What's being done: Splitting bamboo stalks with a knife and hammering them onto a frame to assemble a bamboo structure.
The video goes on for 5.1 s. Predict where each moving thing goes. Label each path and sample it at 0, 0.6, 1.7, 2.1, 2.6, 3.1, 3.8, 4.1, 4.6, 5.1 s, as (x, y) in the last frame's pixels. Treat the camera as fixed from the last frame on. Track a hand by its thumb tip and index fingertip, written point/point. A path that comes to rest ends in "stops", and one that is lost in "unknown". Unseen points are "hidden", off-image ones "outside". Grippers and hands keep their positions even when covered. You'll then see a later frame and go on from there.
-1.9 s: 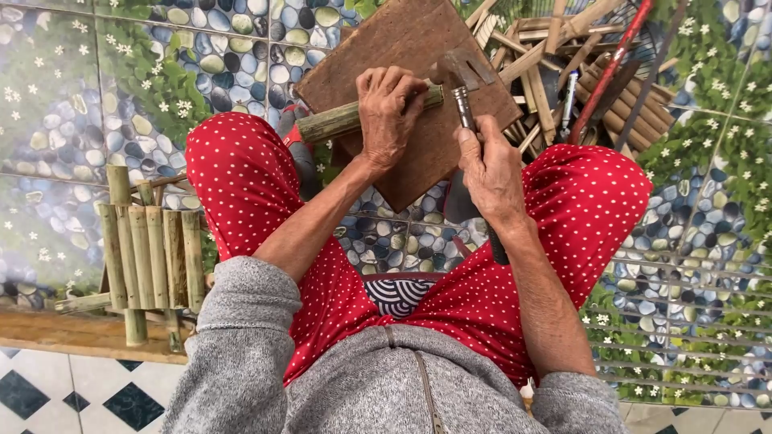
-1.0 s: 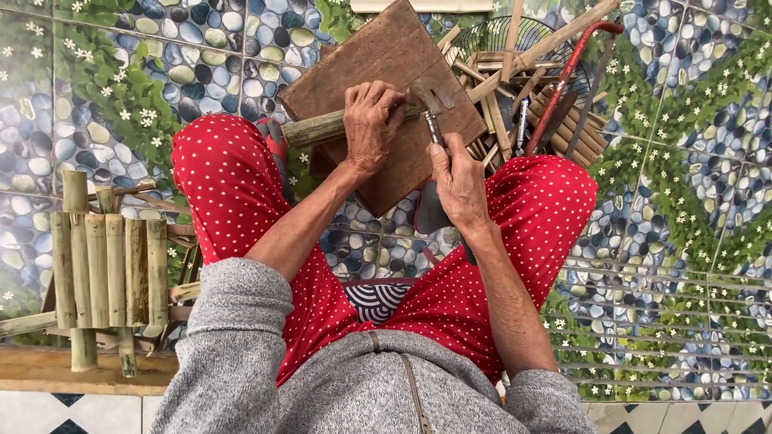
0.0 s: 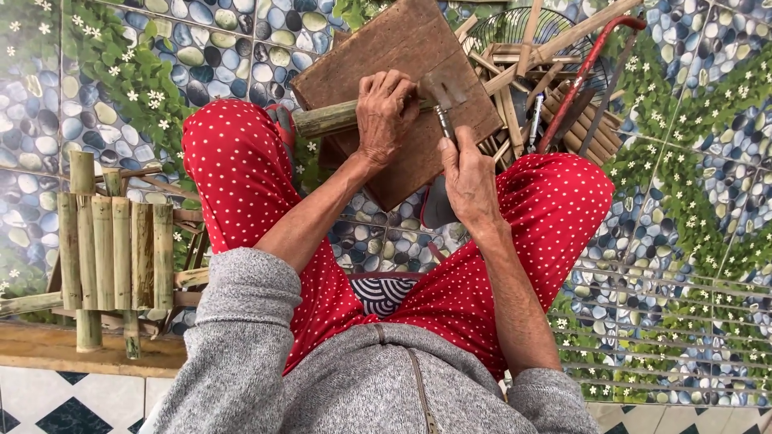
claw hammer: (445, 127) (455, 121) (457, 120) (454, 120) (448, 126) (458, 123) (464, 126) (438, 135) (446, 131) (448, 128)
left hand: (412, 90)/(411, 90) (411, 89)/(411, 91) (411, 89)/(411, 92) (414, 91)/(411, 92) (408, 92)/(410, 90) (397, 120)/(393, 87) (387, 122)/(379, 103) stops
right hand: (444, 144)/(448, 152) (449, 135)/(452, 143) (453, 134)/(458, 146) (451, 134)/(455, 145) (444, 139)/(452, 152) (452, 135)/(460, 156) (460, 126)/(450, 137) (437, 143)/(442, 161) (442, 138)/(446, 148) (446, 136)/(448, 148)

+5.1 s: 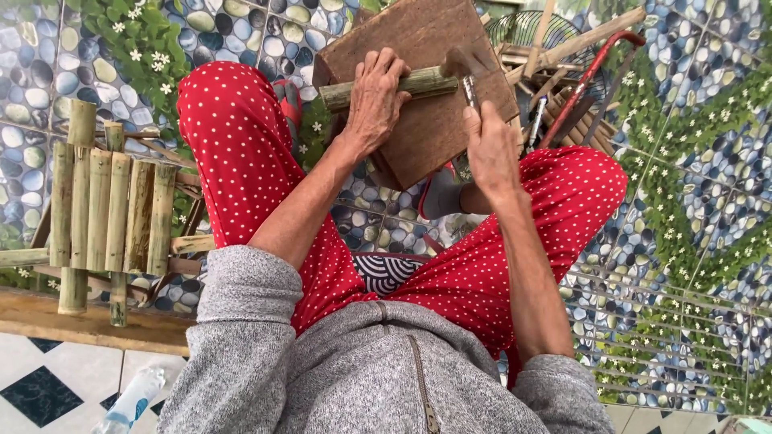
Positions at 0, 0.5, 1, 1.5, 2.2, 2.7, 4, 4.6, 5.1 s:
claw hammer: (473, 105) (485, 97) (468, 108) (491, 95) (509, 98) (507, 90) (494, 79) (478, 99) (487, 96)
short pale bamboo slat: (387, 86) (390, 85) (388, 85) (391, 83) (400, 65) (406, 72) (422, 57) (394, 88) (393, 85)
left hand: (406, 98)/(404, 77) (406, 95)/(404, 74) (407, 94)/(403, 73) (409, 94)/(404, 74) (407, 71)/(407, 54) (408, 62)/(415, 62) (428, 64)/(433, 49) (415, 95)/(416, 67) (414, 96)/(415, 71)
right hand: (471, 112)/(470, 127) (482, 103)/(478, 117) (465, 116)/(465, 129) (488, 106)/(485, 116) (506, 98)/(486, 123) (504, 93)/(485, 116) (494, 91)/(477, 102) (476, 99)/(465, 121) (483, 97)/(469, 119)

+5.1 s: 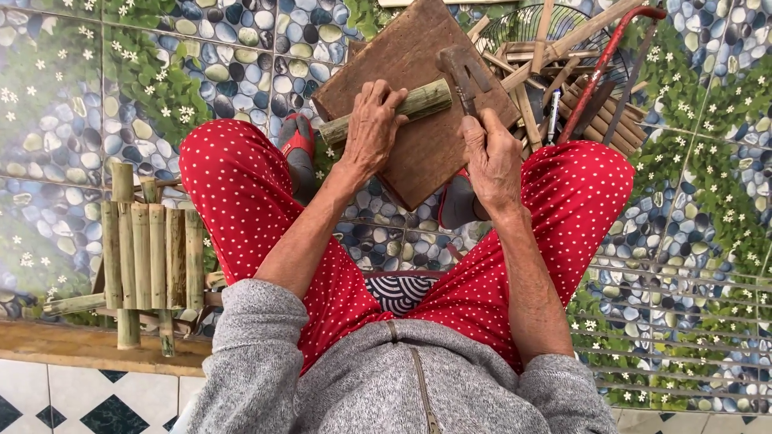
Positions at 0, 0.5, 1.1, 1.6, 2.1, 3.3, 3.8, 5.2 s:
claw hammer: (472, 115) (458, 126) (469, 112) (483, 87) (592, 69) (527, 88) (466, 110) (460, 99)
short pale bamboo slat: (386, 111) (382, 113) (383, 114) (378, 118) (447, 75) (212, 38) (102, 335) (173, 327)
short dark green bamboo piece: (390, 119) (388, 121) (388, 123) (395, 115) (425, 114) (557, 107) (557, 107) hidden
left hand: (408, 118)/(405, 95) (406, 122)/(402, 97) (405, 120)/(401, 103) (401, 126)/(393, 95) (449, 90)/(449, 79) (257, 35)/(259, 6) (108, 317)/(115, 312) (169, 304)/(167, 315)
right hand: (466, 116)/(458, 138) (456, 130)/(456, 149) (466, 117)/(459, 131) (478, 97)/(475, 99) (588, 76)/(575, 72) (523, 101)/(517, 97) (468, 123)/(473, 113) (462, 111)/(468, 106)

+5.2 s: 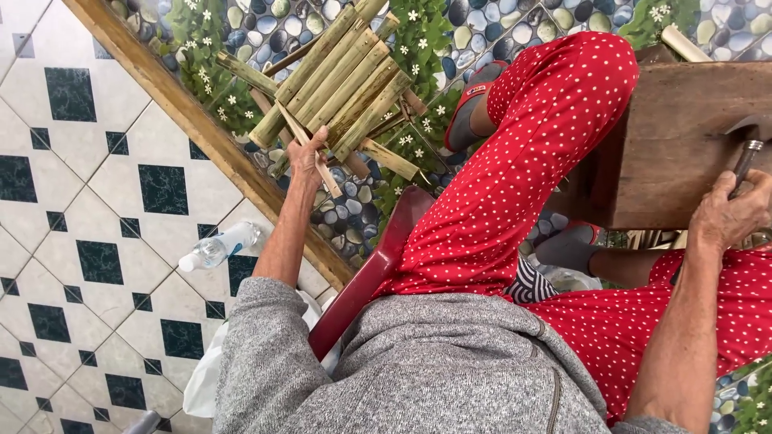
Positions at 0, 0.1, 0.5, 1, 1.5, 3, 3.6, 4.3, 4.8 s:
claw hammer: (745, 164) (744, 167) (743, 166) (747, 167) (746, 166) outside outside outside outside
short pale bamboo slat: (309, 149) (308, 149) (303, 145) (294, 152) (298, 82) (645, 111) (716, 122) (697, 196) (700, 194)
bamboo slat panel: (339, 84) (339, 84) (333, 79) (332, 80) outside (733, 123) (763, 121) stops
left hand: (325, 128)/(310, 135) (326, 132)/(308, 135) (319, 130)/(303, 134) (311, 135)/(288, 142) (325, 67)/(306, 70) (688, 122)/(671, 114) (705, 147)/(746, 101) (712, 213)/outside (714, 212)/outside
right hand: (735, 175)/(746, 176) (734, 174)/(745, 175) (732, 174)/(744, 172) (734, 172)/(740, 174) (735, 176)/(752, 173) outside outside outside outside

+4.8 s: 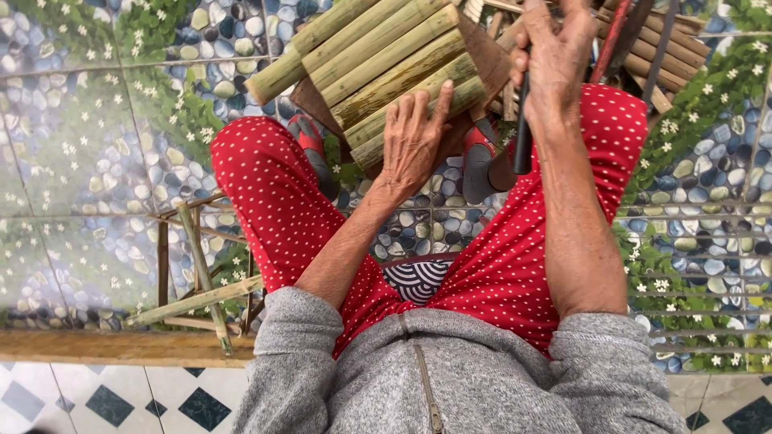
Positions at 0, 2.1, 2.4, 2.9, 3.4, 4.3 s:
claw hammer: (528, 66) (560, 85) (521, 49) (442, 78) (552, 34) (597, 75)
long bamboo strip: (217, 295) (218, 288) (181, 297) (8, 107) (320, 19) (477, 100)
thin wooden stick: hidden hidden (502, 25) (413, 118) outside outside
left hand: (452, 117)/(447, 82) (243, 273)/(240, 283) (226, 279)/(216, 287) (173, 74)/(130, 67) (375, 5)/(346, 1) (302, 173)/(302, 168)
right hand: (528, 2)/outside (561, 8)/(561, 18) (514, 23)/(510, 14) (419, 87)/(435, 57) (522, 11)/outside (599, 12)/(606, 7)

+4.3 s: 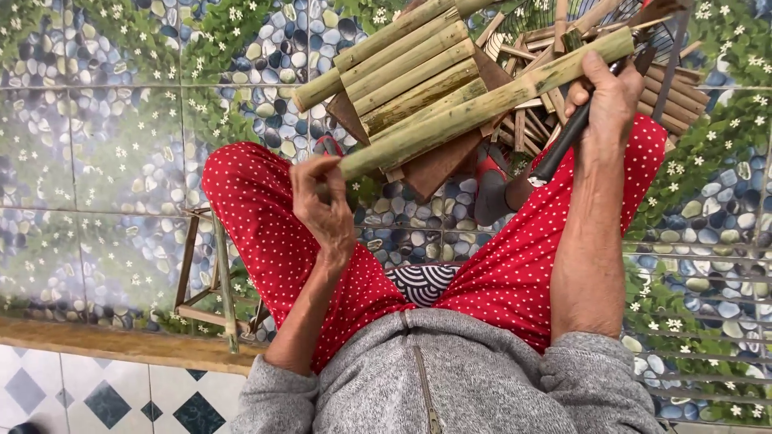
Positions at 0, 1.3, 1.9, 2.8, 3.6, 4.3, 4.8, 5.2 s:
claw hammer: (591, 106) (535, 149) (525, 131) (526, 121) (537, 100) (542, 110) (533, 123) (531, 131)
long bamboo strip: (482, 108) (451, 170) (434, 148) (419, 123) (417, 129) (418, 134) (415, 141) (414, 144)
thin wooden stick: (649, 24) (566, 85) (568, 70) (562, 42) (557, 51) (568, 61) (564, 71) (553, 72)
left hand: (331, 167)/(331, 162) (377, 169)/(376, 159) (379, 167)/(376, 157) (378, 170)/(372, 162) (392, 186)/(357, 147) (389, 176)/(360, 147) (387, 179)/(360, 150) (389, 180)/(364, 155)
right hand: (590, 54)/(597, 51) (530, 113)/(533, 120) (528, 93)/(530, 101) (521, 84)/(525, 86) (530, 71)/(536, 84) (537, 79)/(541, 88) (540, 93)/(537, 103) (539, 100)/(541, 97)

